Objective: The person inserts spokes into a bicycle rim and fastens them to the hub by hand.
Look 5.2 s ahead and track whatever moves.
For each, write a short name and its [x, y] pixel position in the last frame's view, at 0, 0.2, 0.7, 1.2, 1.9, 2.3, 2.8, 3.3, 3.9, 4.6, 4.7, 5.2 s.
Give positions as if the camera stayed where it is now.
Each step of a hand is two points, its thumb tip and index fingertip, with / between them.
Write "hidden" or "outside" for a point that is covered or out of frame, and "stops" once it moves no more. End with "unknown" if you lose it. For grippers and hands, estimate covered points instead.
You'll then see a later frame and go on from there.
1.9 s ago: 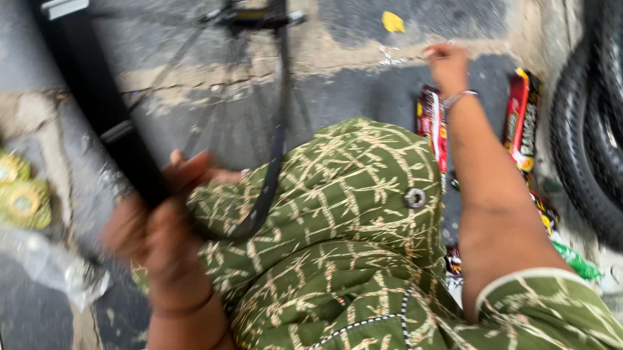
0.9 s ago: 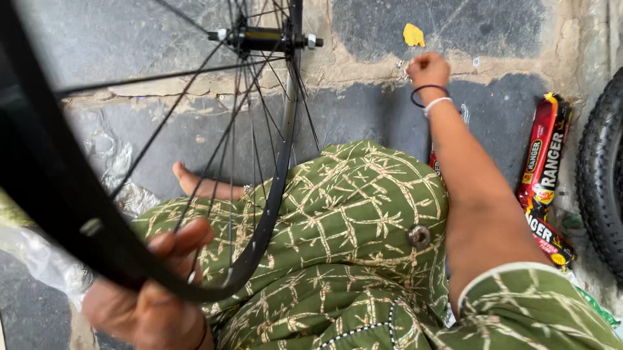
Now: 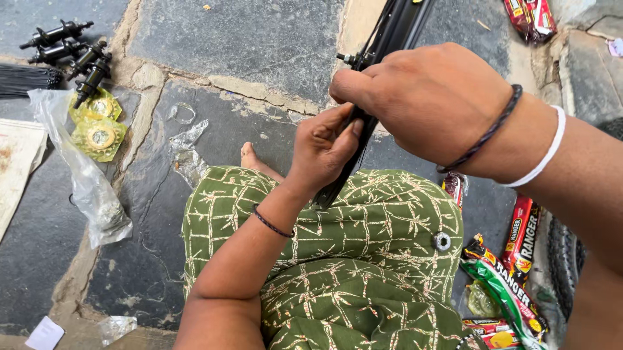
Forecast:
black spoked bicycle wheel: [382, 58] [385, 57] [385, 64] [383, 73] [381, 74] [377, 71] [390, 74] [393, 77] [396, 73] [380, 72] [377, 72] [366, 73]
left hand: [358, 124]/[366, 112] [364, 123]/[368, 122] [367, 133]/[356, 134] [356, 149]/[352, 134] [349, 138]/[338, 113] [336, 144]/[346, 133] [339, 151]/[343, 143] [339, 149]/[337, 142] [340, 145]/[343, 132] [330, 138]/[335, 126] [329, 135]/[333, 124] [327, 129]/[324, 120]
right hand: [383, 106]/[357, 95] [377, 111]/[363, 102] [360, 131]/[359, 117] [347, 143]/[346, 118] [376, 114]/[370, 107] [348, 135]/[340, 128] [343, 142]/[347, 124] [340, 143]/[352, 139] [342, 135]/[349, 127] [333, 129]/[338, 123] [333, 126]/[344, 124] [331, 125]/[331, 115]

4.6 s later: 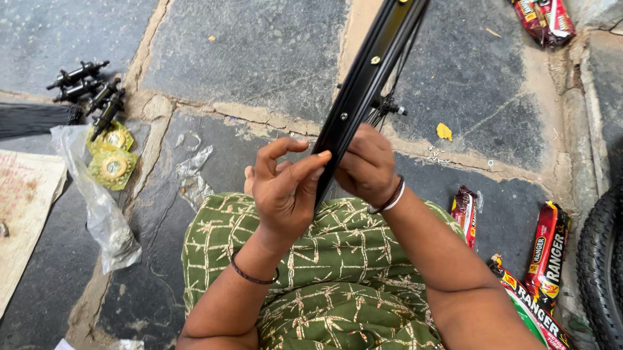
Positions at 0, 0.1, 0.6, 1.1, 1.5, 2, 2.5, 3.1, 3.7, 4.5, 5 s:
black spoked bicycle wheel: [366, 97] [363, 98] [353, 99] [366, 99] [361, 92] [375, 86] [365, 90] [369, 91] [350, 92] [365, 104] [367, 102]
left hand: [318, 164]/[322, 153] [317, 160]/[321, 150] [315, 155]/[310, 147] [317, 164]/[287, 137] [299, 135]/[273, 100] [307, 86]/[317, 70] [326, 110]/[323, 99] [329, 108]/[325, 100] [325, 110]/[322, 102] [327, 103]/[322, 95] [323, 92]/[319, 88]
right hand: [322, 154]/[325, 149] [321, 152]/[330, 151] [322, 149]/[320, 140] [319, 126]/[329, 124] [339, 150]/[355, 123] [355, 146]/[347, 126] [344, 121]/[345, 83] [337, 135]/[339, 136] [355, 119]/[358, 112] [336, 150]/[336, 151] [328, 151]/[322, 146]

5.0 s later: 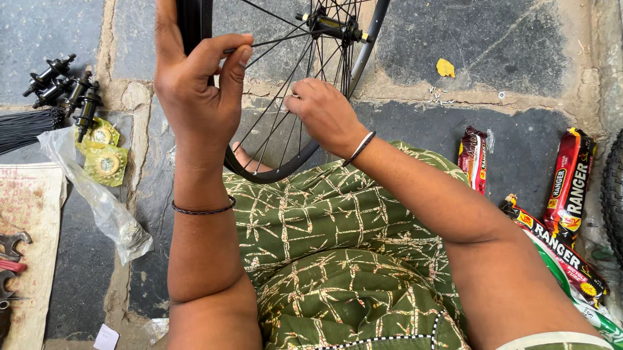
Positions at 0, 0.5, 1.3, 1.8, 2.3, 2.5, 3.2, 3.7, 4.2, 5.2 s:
black spoked bicycle wheel: [307, 44] [316, 50] [312, 54] [310, 49] [327, 47] [316, 46] [303, 33] [311, 42] [321, 44] [315, 56]
left hand: [249, 43]/[244, 38] [286, 93]/[283, 82] [252, 109]/[261, 87] [259, 113]/[273, 91] [260, 130]/[274, 110] [241, 142]/[256, 121] [226, 171]/[233, 160] [249, 157]/[260, 137] [281, 126]/[291, 102] [306, 120]/[310, 94]
right hand: [298, 110]/[291, 105] [321, 79]/[309, 57] [282, 90]/[275, 76] [300, 111]/[299, 83] [373, 110]/[370, 99] [484, 59]/[479, 56] [430, 103]/[428, 102] [438, 86]/[435, 82] [495, 89]/[494, 82] [326, 117]/[307, 111]

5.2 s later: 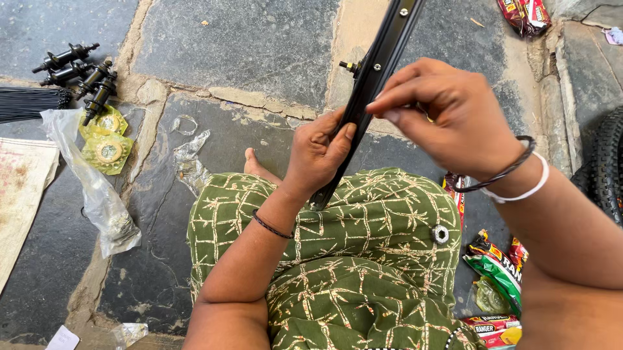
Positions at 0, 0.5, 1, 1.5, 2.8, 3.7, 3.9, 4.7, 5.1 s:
black spoked bicycle wheel: [370, 78] [371, 70] [370, 76] [376, 78] [369, 82] [371, 80] [367, 80] [370, 85] [365, 96]
left hand: [352, 127]/[357, 107] [351, 130]/[355, 114] [347, 141]/[344, 133] [346, 144]/[343, 134] [333, 140]/[335, 128] [338, 143]/[336, 132] [332, 142]/[339, 131] [321, 177]/[322, 162] [324, 178]/[330, 162]
right hand: [391, 117]/[378, 110] [362, 120]/[337, 102] [334, 138]/[329, 106] [338, 141]/[327, 108] [336, 133]/[343, 129] [337, 132]/[352, 129] [343, 141]/[341, 127] [352, 128]/[345, 109] [351, 113]/[366, 115]

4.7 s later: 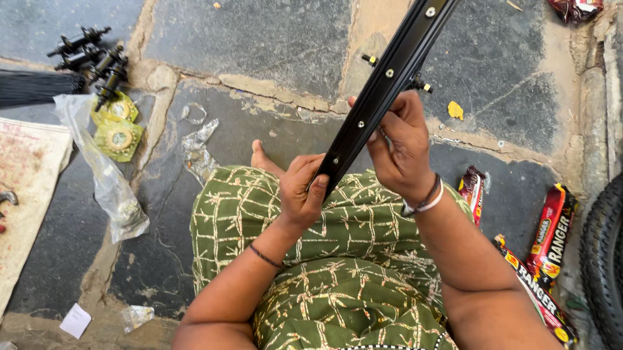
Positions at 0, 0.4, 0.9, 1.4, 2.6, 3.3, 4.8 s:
black spoked bicycle wheel: [389, 78] [383, 91] [389, 88] [390, 90] [398, 84] [409, 82] [397, 79]
left hand: [328, 177]/[330, 159] [331, 179]/[339, 161] [342, 167]/[347, 154] [345, 162]/[353, 148] [373, 142]/[378, 124] [382, 155]/[378, 140] [355, 164]/[346, 144]
right hand: [364, 127]/[358, 106] [365, 110]/[382, 112] [455, 99]/[466, 89] [429, 164]/[421, 157] [391, 157]/[375, 148] [373, 166]/[363, 144] [385, 178]/[378, 156]

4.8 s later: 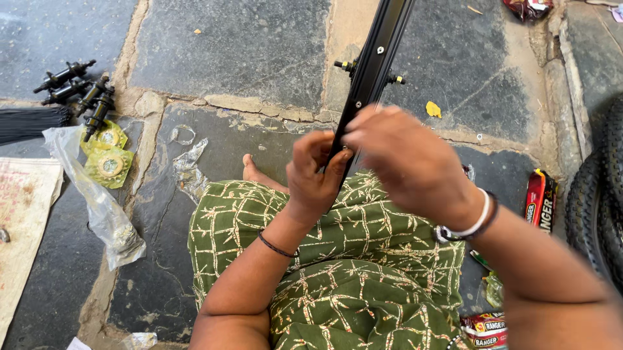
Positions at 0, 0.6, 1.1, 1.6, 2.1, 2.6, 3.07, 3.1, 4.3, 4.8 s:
black spoked bicycle wheel: [370, 74] [367, 67] [376, 66] [373, 70] [365, 73] [369, 70] [371, 73] [370, 73] [330, 123] [321, 121]
round metal spoke wrench: [442, 234] hidden hidden hidden hidden hidden hidden hidden [421, 235] [419, 232]
left hand: [343, 154]/[333, 138] [331, 153]/[334, 144] [325, 156]/[327, 149] [330, 163]/[327, 155] [317, 159]/[323, 152] [317, 159]/[316, 155] [323, 160]/[328, 153] [324, 160]/[327, 152] [304, 133]/[290, 107] [295, 131]/[277, 104]
right hand: [372, 155]/[362, 136] [339, 146]/[329, 137] [329, 146]/[330, 137] [326, 149]/[329, 142] [324, 151]/[319, 139] [320, 145]/[328, 142] [326, 147]/[327, 141] [327, 147]/[330, 140] [421, 236]/[436, 213] [422, 235]/[427, 208]

